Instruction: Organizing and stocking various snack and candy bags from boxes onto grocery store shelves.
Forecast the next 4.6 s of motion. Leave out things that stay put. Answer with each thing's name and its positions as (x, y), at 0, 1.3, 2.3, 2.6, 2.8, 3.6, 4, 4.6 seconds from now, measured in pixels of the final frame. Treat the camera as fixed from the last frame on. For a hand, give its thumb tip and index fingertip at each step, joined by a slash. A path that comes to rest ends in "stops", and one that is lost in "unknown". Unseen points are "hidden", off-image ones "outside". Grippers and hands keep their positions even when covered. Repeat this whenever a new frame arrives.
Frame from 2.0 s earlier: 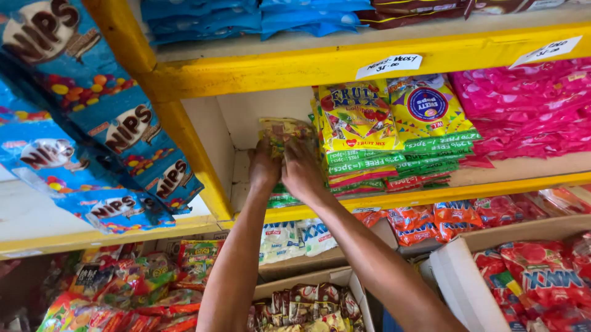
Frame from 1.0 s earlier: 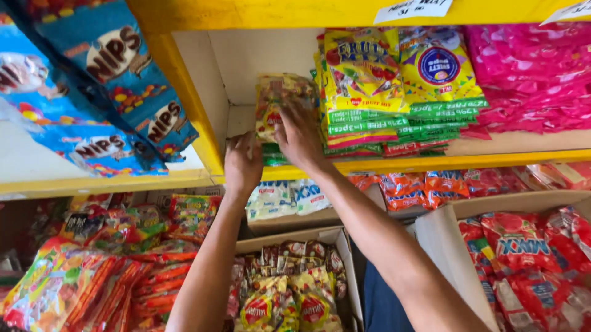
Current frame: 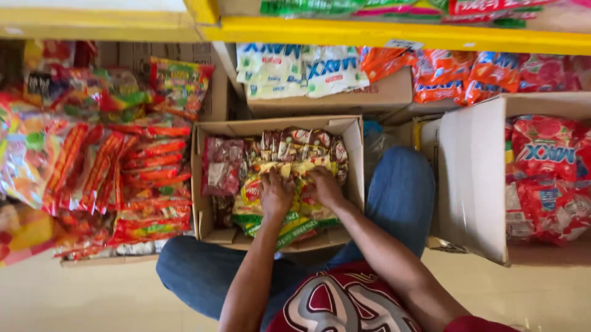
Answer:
cream lollipop bag with red logo: (309, 192) (322, 178) outside outside outside outside outside hidden
left hand: (291, 183)/(274, 169) (308, 186)/(292, 161) (291, 35)/(269, 0) outside outside outside outside (259, 173)/(257, 168)
right hand: (309, 185)/(307, 172) (344, 151)/(338, 151) (341, 75)/(340, 63) (371, 4)/outside (362, 15)/outside outside outside (288, 165)/(284, 161)

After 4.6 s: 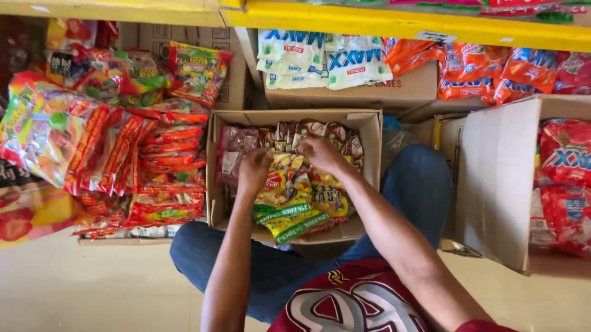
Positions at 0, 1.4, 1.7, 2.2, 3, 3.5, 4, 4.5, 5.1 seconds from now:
cream lollipop bag with red logo: (280, 184) (304, 148) (321, 78) outside outside outside outside outside outside
yellow Sweety Pops bag: hidden (345, 251) (345, 251) (345, 251) (345, 251) (345, 251) (345, 251) (290, 204) (290, 187)
left hand: (271, 157)/(269, 151) (299, 161)/(296, 144) (303, 117)/(297, 82) outside outside outside (290, 13)/outside (285, 171)/(281, 163) (297, 192)/(288, 180)
right hand: (303, 150)/(298, 146) (325, 153)/(329, 130) (345, 103)/(359, 44) outside outside outside outside (318, 147)/(316, 136) (299, 186)/(307, 188)

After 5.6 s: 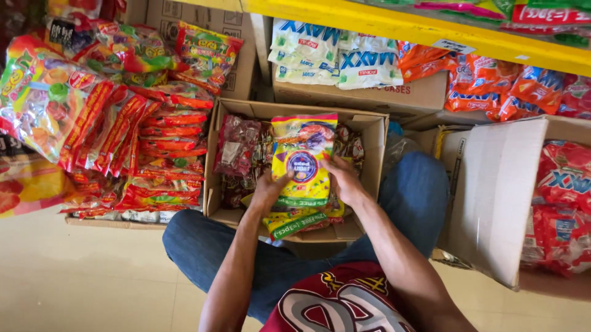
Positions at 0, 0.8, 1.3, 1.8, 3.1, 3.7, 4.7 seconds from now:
yellow Sweety Pops bag: (302, 161) (316, 152) outside outside outside outside outside
yellow Fruit Mix bag with red strip: (338, 186) (338, 186) (338, 186) (338, 186) (338, 186) (338, 186) (321, 180)
left hand: (292, 173)/(288, 169) (300, 168)/(296, 145) (310, 8)/outside outside outside (274, 31)/(277, 25) (298, 188)/(293, 179)
right hand: (323, 161)/(318, 156) (332, 160)/(340, 135) (368, 29)/outside outside outside outside (327, 171)/(333, 150)

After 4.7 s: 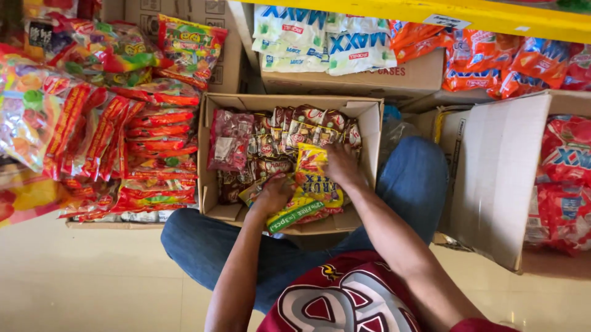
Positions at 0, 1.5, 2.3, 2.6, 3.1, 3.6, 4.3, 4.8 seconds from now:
yellow Fruit Mix bag with red strip: (317, 177) (362, 27) outside hidden outside outside outside outside
left hand: (293, 186)/(288, 176) (293, 86)/(290, 57) outside outside outside outside (284, 142)/(281, 127) (298, 189)/(292, 177)
right hand: (322, 166)/(327, 143) (368, 91)/(361, 60) outside outside outside outside (308, 137)/(292, 122) (315, 195)/(299, 180)

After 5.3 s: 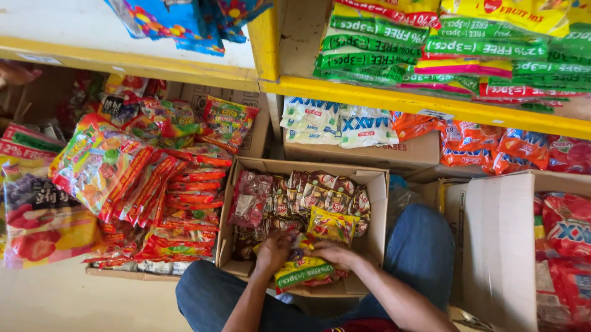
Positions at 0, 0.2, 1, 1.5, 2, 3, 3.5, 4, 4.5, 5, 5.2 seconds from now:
yellow Sweety Pops bag: (297, 261) (299, 254) (317, 243) (326, 207) (409, 78) outside outside outside outside stops
yellow Fruit Mix bag with red strip: hidden hidden hidden (363, 290) (363, 290) (363, 290) (363, 290) (363, 290) (363, 290) (321, 257) (316, 260)
left hand: (291, 239)/(291, 233) (282, 239)/(279, 228) (294, 240)/(291, 208) (307, 210)/(306, 198) (338, 91)/(331, 66) outside outside outside (286, 142)/(287, 135) (295, 236)/(295, 233) (295, 253)/(292, 249)
right hand: (305, 253)/(304, 256) (314, 245)/(314, 247) (319, 233)/(315, 233) (340, 195)/(329, 188) (403, 81)/(395, 67) outside outside outside (337, 113)/(339, 111) (329, 218)/(328, 219) (321, 252)/(327, 247)

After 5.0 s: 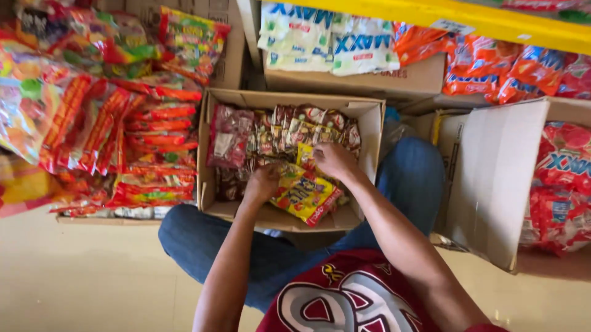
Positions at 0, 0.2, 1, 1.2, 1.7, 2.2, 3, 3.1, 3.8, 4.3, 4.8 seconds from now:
yellow Fruit Mix bag with red strip: (305, 194) (300, 195) (299, 174) (304, 171) (342, 131) outside outside outside outside outside outside
left hand: (278, 171)/(277, 167) (279, 187)/(276, 183) (283, 170)/(283, 163) (288, 171)/(287, 159) (310, 129)/(311, 106) outside outside outside outside outside (274, 106)/(271, 98)
right hand: (314, 152)/(313, 152) (306, 186)/(312, 180) (314, 169)/(309, 157) (317, 165)/(311, 160) (357, 125)/(355, 113) outside outside outside outside outside (306, 84)/(303, 77)

